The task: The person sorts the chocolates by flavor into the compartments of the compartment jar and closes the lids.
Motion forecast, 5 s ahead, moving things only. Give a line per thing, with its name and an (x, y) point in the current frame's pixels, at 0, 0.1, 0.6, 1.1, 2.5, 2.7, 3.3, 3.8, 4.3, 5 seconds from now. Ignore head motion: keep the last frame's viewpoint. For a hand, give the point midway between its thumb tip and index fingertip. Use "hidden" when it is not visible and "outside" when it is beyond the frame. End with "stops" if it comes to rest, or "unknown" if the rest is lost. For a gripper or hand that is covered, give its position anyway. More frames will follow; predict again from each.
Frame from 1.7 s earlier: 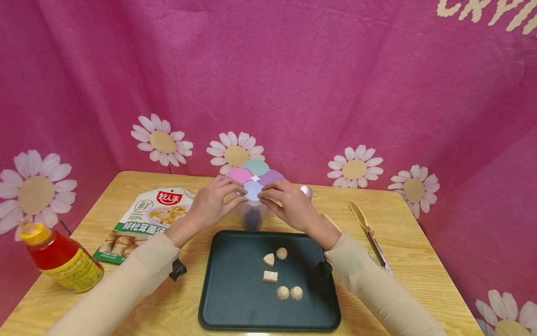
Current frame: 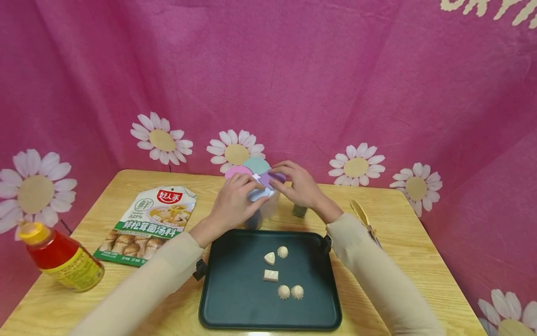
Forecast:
left hand: (269, 194) (269, 194) (256, 193) (246, 188) (247, 188) (247, 188) (253, 180) (255, 175) stops
right hand: (273, 178) (273, 178) (276, 186) (272, 195) (264, 191) (267, 190) (272, 181) (275, 174) (312, 190) (368, 229)

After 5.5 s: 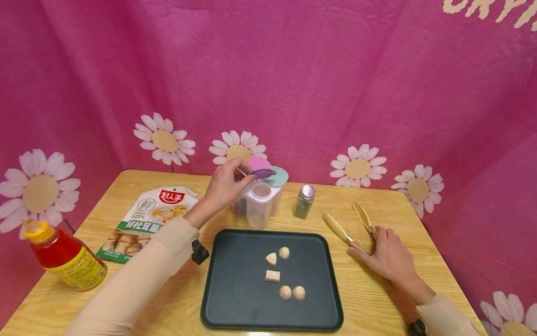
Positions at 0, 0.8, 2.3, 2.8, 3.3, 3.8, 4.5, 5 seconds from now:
yellow-tipped metal tongs: (364, 239) (368, 234) (331, 248) (325, 253) (324, 255) (328, 245) (321, 189) (307, 187)
round white chocolate: (284, 252) (284, 252) (284, 252) (284, 252) (284, 253) (286, 243) (275, 188) (265, 186)
right hand: (362, 238) (369, 235) (339, 253) (331, 258) (330, 259) (334, 252) (328, 205) (315, 199)

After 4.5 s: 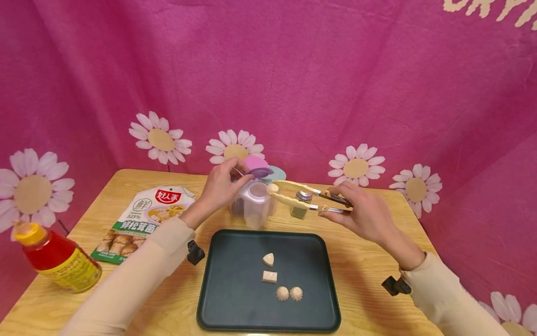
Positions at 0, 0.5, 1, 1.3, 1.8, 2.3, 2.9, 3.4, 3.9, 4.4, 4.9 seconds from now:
yellow-tipped metal tongs: (315, 200) (303, 194) (311, 201) (319, 218) (310, 250) (305, 259) (306, 259) (311, 232) (308, 196) (301, 192) (301, 195)
round white chocolate: (273, 189) (262, 187) (254, 218) (254, 218) (254, 218) (254, 218) (254, 218) (254, 218) (254, 218) (254, 218) hidden
triangular white chocolate: (268, 259) (268, 259) (268, 259) (268, 259) (268, 259) (268, 259) (269, 256) (273, 227) (268, 188) (262, 187) hidden
right hand: (325, 206) (313, 199) (321, 206) (328, 223) (318, 250) (313, 258) (314, 258) (322, 235) (317, 201) (310, 197) (312, 199)

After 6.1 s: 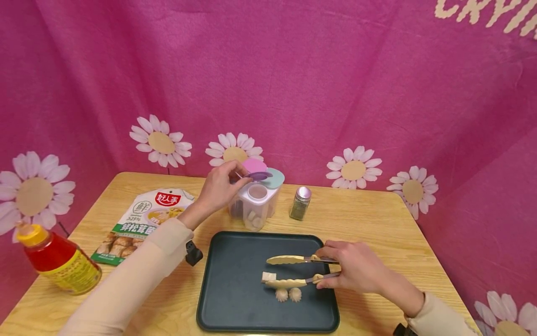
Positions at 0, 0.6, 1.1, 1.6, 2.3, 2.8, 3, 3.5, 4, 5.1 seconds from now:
yellow-tipped metal tongs: (309, 270) (306, 271) (306, 267) (308, 221) (301, 194) (299, 193) (303, 197) (326, 232) (338, 275) (335, 294)
rectangular white chocolate: (268, 277) (269, 275) (268, 267) (268, 216) (263, 187) hidden hidden hidden hidden hidden
right hand: (318, 268) (316, 269) (318, 265) (320, 225) (313, 198) (310, 198) (314, 201) (338, 235) (347, 275) (343, 293)

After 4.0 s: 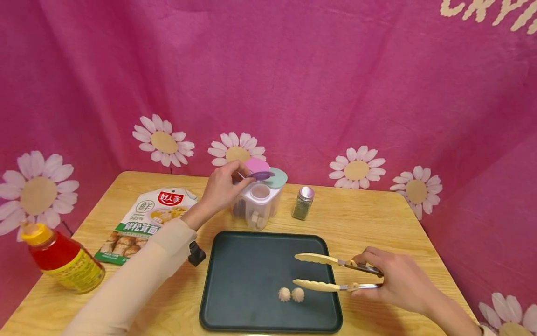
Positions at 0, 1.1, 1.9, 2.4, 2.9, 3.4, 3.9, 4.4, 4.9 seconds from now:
yellow-tipped metal tongs: (341, 275) (338, 294) (331, 248) (314, 205) (300, 194) (301, 192) (320, 213) (332, 256) (328, 285)
ridged dome white chocolate: (298, 295) (298, 291) (290, 242) (272, 200) (262, 191) hidden hidden hidden hidden
right hand: (350, 275) (346, 293) (342, 251) (326, 211) (311, 199) (312, 198) (333, 218) (342, 257) (338, 286)

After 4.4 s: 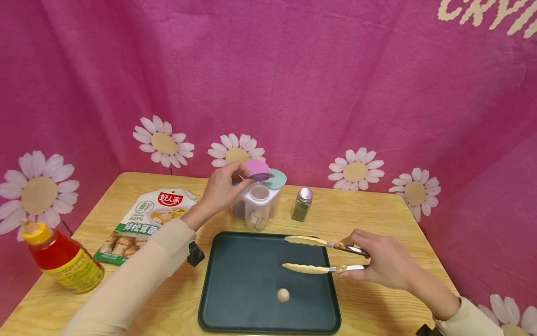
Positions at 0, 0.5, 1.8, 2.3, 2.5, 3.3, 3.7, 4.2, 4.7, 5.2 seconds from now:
yellow-tipped metal tongs: (331, 257) (326, 286) (322, 275) (316, 228) (311, 216) (301, 197) (309, 200) (331, 213) (348, 219) (371, 218)
ridged dome white chocolate: (283, 295) (283, 295) (281, 271) (276, 221) (271, 207) (263, 190) hidden hidden hidden hidden
right hand: (340, 258) (336, 287) (333, 275) (327, 232) (323, 221) (311, 204) (322, 208) (343, 220) (357, 225) (376, 223)

